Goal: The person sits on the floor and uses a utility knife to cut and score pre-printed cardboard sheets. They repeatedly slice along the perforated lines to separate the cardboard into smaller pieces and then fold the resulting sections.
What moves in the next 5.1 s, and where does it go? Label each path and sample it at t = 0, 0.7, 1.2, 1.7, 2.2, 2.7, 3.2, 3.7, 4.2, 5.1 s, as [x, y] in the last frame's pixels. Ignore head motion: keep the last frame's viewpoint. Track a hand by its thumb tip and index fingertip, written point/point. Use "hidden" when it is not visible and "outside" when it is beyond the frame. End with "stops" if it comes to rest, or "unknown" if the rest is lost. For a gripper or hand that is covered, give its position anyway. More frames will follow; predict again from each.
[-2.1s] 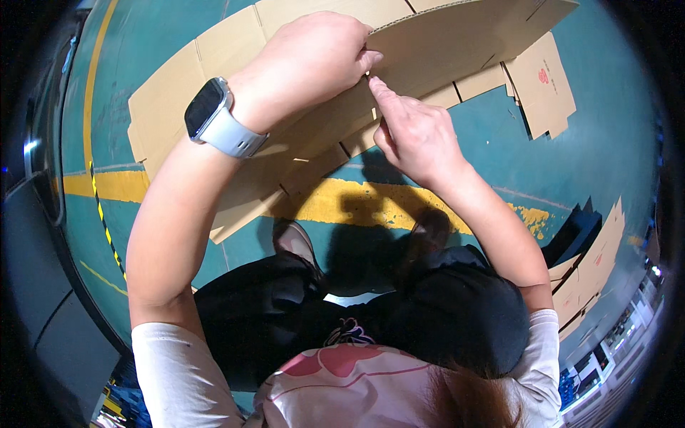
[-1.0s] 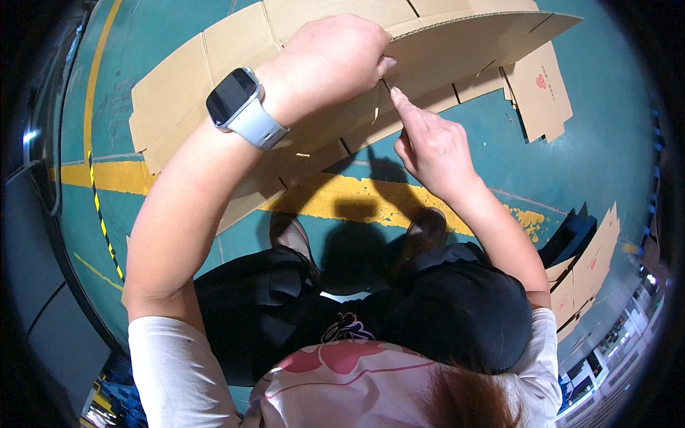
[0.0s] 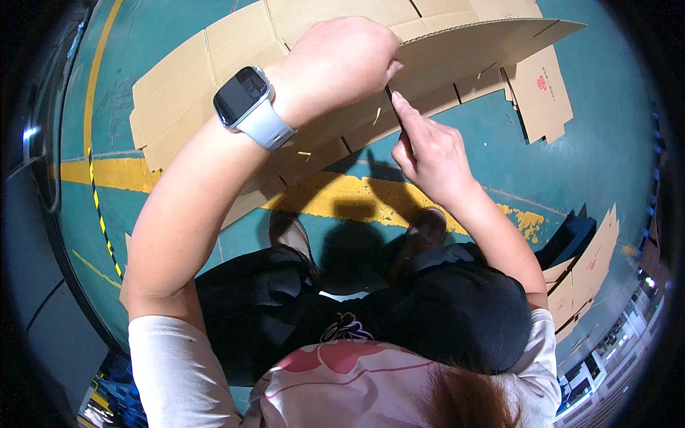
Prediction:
printed die-cut cardboard sheet: [353, 116] [356, 118] [404, 77] [413, 72] [428, 75] [421, 80] [426, 80] [430, 82] [408, 77] [415, 87]
thin metal utility knife: [391, 96] [393, 99] [488, 104] [458, 54] [459, 57] [464, 64] [471, 66] [474, 81] hidden hidden
left hand: [395, 64]/[373, 59] [397, 69]/[376, 63] [350, 58]/[324, 35] [471, 26]/[445, 12] [492, 34]/[484, 30] [487, 34]/[472, 30] [494, 37]/[480, 31] [497, 42]/[482, 35] [483, 44]/[463, 40] [481, 55]/[475, 47]
right hand: [402, 141]/[398, 96] [403, 143]/[399, 98] [489, 124]/[494, 86] [469, 85]/[470, 51] [467, 84]/[469, 52] [471, 89]/[471, 55] [477, 95]/[481, 61] [477, 113]/[484, 74] [456, 142]/[461, 126] [461, 66]/[453, 76]

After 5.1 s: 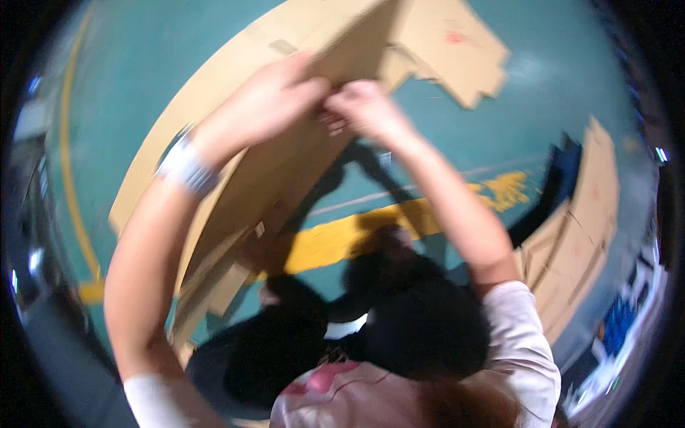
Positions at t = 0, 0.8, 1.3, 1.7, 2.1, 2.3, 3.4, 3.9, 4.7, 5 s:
printed die-cut cardboard sheet: [284, 160] [323, 61] [277, 176] [280, 177] [303, 189] [306, 191] [226, 226] [191, 225] [182, 225] [180, 226]
left hand: [315, 91]/[316, 79] [278, 95]/[283, 75] [316, 84]/[311, 86] [321, 87]/[319, 89] [357, 117]/[349, 115] [360, 116]/[352, 118] [196, 235]/[197, 232] [165, 215]/[172, 207] [158, 251]/[159, 222] [164, 255]/[160, 235]
right hand: [321, 101]/[323, 113] [294, 85]/[292, 90] [329, 112]/[327, 107] [336, 107]/[343, 113] [359, 123]/[358, 121] [360, 119]/[355, 116] [271, 226]/[277, 214] [208, 223]/[217, 202] [198, 233]/[204, 208] [198, 232]/[204, 204]

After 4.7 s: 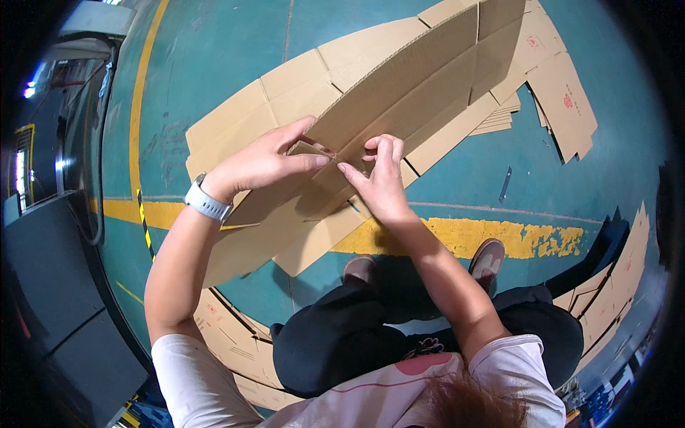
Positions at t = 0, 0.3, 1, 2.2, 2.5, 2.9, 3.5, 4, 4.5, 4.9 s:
printed die-cut cardboard sheet: [348, 148] [347, 148] [374, 147] [339, 178] [295, 165] [286, 146] [285, 149] [283, 148] [299, 138] [299, 149]
left hand: [327, 159]/[328, 131] [335, 166]/[332, 143] [334, 171]/[345, 145] [324, 177]/[302, 180] [259, 193]/[253, 192] [258, 172]/[260, 161] [257, 183]/[267, 162] [264, 179]/[276, 166] [272, 185]/[279, 176] [279, 181]/[284, 177]
right hand: [344, 166]/[370, 144] [345, 166]/[369, 140] [359, 166]/[364, 171] [377, 183]/[381, 192] [327, 155]/[339, 134] [291, 164]/[299, 148] [287, 174]/[298, 154] [284, 163]/[297, 167] [299, 163]/[300, 166] [301, 170]/[303, 166]

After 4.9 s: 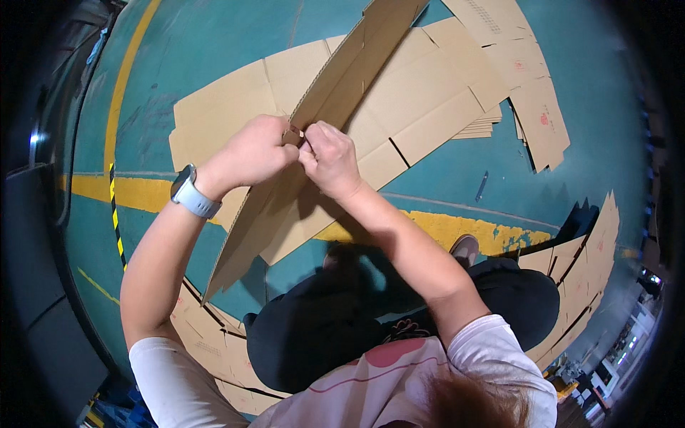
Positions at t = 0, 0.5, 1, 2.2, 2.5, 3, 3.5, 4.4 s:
printed die-cut cardboard sheet: [310, 123] [322, 122] [340, 92] [322, 100] [465, 91] [498, 67] [504, 68] [497, 66]
left hand: [289, 149]/[291, 148] [301, 139]/[303, 128] [283, 159]/[289, 150] [307, 50]/[300, 59] outside [456, 113]/[444, 118] [473, 115]/[467, 121] [476, 108]/[465, 105]
right hand: [306, 145]/[310, 140] [320, 134]/[330, 134] [297, 143]/[298, 150] [361, 191]/[360, 157] [434, 198]/[458, 143] [526, 149]/[523, 142] [522, 151]/[521, 144] [529, 139]/[521, 141]

